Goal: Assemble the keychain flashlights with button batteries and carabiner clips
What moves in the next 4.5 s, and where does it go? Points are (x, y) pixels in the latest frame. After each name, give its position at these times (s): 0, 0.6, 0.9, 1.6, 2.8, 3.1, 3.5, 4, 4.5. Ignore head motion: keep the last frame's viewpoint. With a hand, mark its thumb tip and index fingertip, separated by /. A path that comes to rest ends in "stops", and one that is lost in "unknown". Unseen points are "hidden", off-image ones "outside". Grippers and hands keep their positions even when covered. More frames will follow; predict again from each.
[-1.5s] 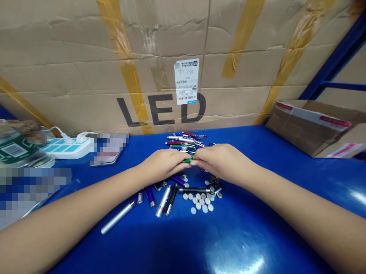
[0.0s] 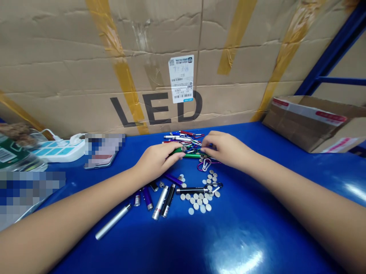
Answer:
green keychain flashlight: (178, 151) (182, 155) (183, 154) (179, 150) (177, 159) (174, 152) (176, 155) (181, 152) (179, 147)
green carabiner clip: hidden (203, 150) (204, 150) (199, 143) (186, 150) (187, 148) (187, 147) (187, 147) (187, 143)
left hand: (184, 155)/(185, 152) (186, 159)/(186, 153) (185, 156)/(186, 154) (183, 152)/(184, 151) (181, 157)/(187, 156) (187, 157)/(184, 152) (189, 154)/(185, 157) (188, 149)/(180, 165) (187, 147)/(180, 160)
right hand: (202, 148)/(204, 150) (208, 153)/(208, 154) (209, 152)/(209, 153) (206, 148)/(206, 149) (188, 152)/(198, 164) (188, 148)/(199, 166) (192, 139)/(206, 165) (191, 140)/(208, 168) (191, 137)/(200, 159)

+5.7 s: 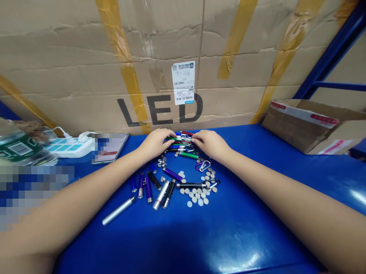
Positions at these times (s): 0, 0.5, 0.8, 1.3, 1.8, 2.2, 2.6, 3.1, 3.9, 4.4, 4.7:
green keychain flashlight: (176, 142) (166, 142) (166, 142) (166, 142) (166, 142) hidden hidden hidden hidden hidden hidden
blue keychain flashlight: hidden (151, 163) (152, 165) (178, 157) (189, 161) (188, 153) (186, 155) (185, 156) (185, 155) (185, 152) (185, 152)
silver button battery: hidden hidden hidden hidden hidden (201, 155) (191, 154) (189, 154) hidden hidden hidden
left hand: (174, 140)/(176, 138) (153, 155)/(157, 156) (146, 162)/(153, 161) (173, 160)/(177, 158) (186, 164)/(188, 161) (186, 160)/(187, 156) (185, 160)/(187, 157) (185, 161)/(188, 156) (185, 159)/(187, 156) (184, 157)/(185, 154) (184, 157)/(185, 153)
right hand: (193, 139)/(190, 141) (195, 147)/(194, 149) (193, 154)/(193, 156) (203, 164)/(200, 166) (213, 172)/(207, 178) (204, 157)/(202, 157) (197, 154)/(196, 152) (196, 154)/(193, 154) (198, 160)/(193, 158) (199, 158)/(196, 157) (208, 151)/(206, 151)

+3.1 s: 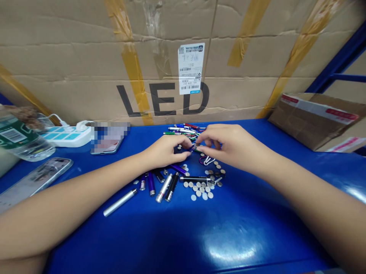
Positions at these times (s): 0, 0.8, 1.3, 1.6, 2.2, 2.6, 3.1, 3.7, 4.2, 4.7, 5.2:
silver button battery: hidden hidden hidden hidden hidden hidden hidden hidden (205, 168) (201, 147) hidden
right hand: (201, 147)/(199, 146) (204, 154)/(198, 151) (204, 151)/(200, 150) (214, 144)/(212, 144) (213, 161)/(215, 163) (202, 147)/(200, 145) (214, 160)/(208, 164) (211, 170)/(209, 174) (213, 164)/(210, 170) (205, 148)/(205, 147) (213, 151)/(203, 154)

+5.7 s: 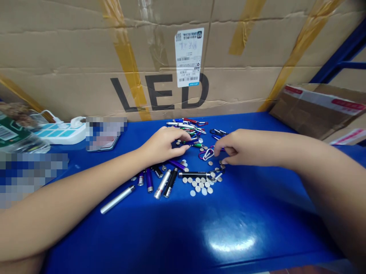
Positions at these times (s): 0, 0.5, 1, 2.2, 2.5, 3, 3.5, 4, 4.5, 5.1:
blue keychain flashlight: (192, 141) (192, 141) (191, 141) (192, 140) (192, 140) (190, 140) (183, 138) (181, 137) (176, 121) (170, 114)
left hand: (189, 146)/(190, 142) (189, 147)/(190, 143) (189, 148)/(190, 143) (188, 147)/(190, 143) (188, 146)/(190, 141) (187, 145)/(190, 141) (185, 145)/(187, 140) (184, 142)/(186, 139) (179, 128)/(179, 123) (175, 121)/(175, 116)
right hand: (227, 161)/(223, 163) (220, 157)/(219, 163) (224, 162)/(215, 168) (204, 142)/(202, 140) (204, 141)/(202, 136) (204, 143)/(201, 139) (210, 140)/(207, 140) (209, 142)/(207, 143) (219, 137)/(213, 139) (201, 142)/(198, 144)

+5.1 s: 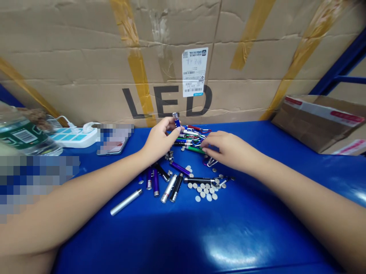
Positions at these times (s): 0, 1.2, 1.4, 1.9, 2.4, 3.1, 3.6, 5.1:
blue keychain flashlight: (177, 122) (192, 140) (194, 139) (193, 143) (193, 146) (198, 142) (198, 145) (201, 147)
silver flashlight end cap: hidden (202, 137) (204, 136) (202, 142) (202, 146) (205, 141) (207, 144) (207, 146)
left hand: (181, 129)/(181, 123) (190, 145)/(199, 138) (190, 145)/(199, 139) (191, 144)/(195, 142) (192, 150)/(191, 147) (196, 143)/(189, 155) (200, 149)/(188, 152) (200, 147)/(193, 158)
right hand: (205, 149)/(202, 150) (206, 140)/(206, 139) (207, 140)/(206, 139) (206, 144)/(205, 144) (206, 147)/(206, 150) (211, 142)/(211, 146) (211, 143)/(213, 147) (209, 143)/(215, 152)

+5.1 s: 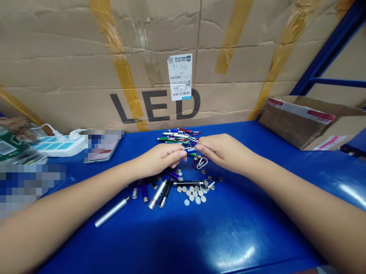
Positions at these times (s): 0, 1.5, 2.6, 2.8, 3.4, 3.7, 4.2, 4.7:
blue keychain flashlight: (189, 150) (176, 147) (178, 147) (176, 144) (178, 148) (181, 148) (180, 146) (172, 137)
silver flashlight end cap: (194, 149) (181, 146) (182, 146) (182, 146) (183, 145) (185, 146) (185, 146) (180, 136)
left hand: (187, 150)/(181, 162) (182, 150)/(183, 148) (187, 149)/(186, 151) (184, 142)/(183, 148) (186, 149)/(183, 155) (188, 151)/(187, 153) (185, 149)/(188, 144) (175, 138)/(179, 133)
right hand: (195, 146)/(203, 155) (197, 152)/(197, 153) (190, 149)/(182, 150) (186, 151)/(187, 148) (196, 144)/(199, 144) (191, 146)/(192, 150) (194, 150)/(198, 151) (197, 140)/(197, 145)

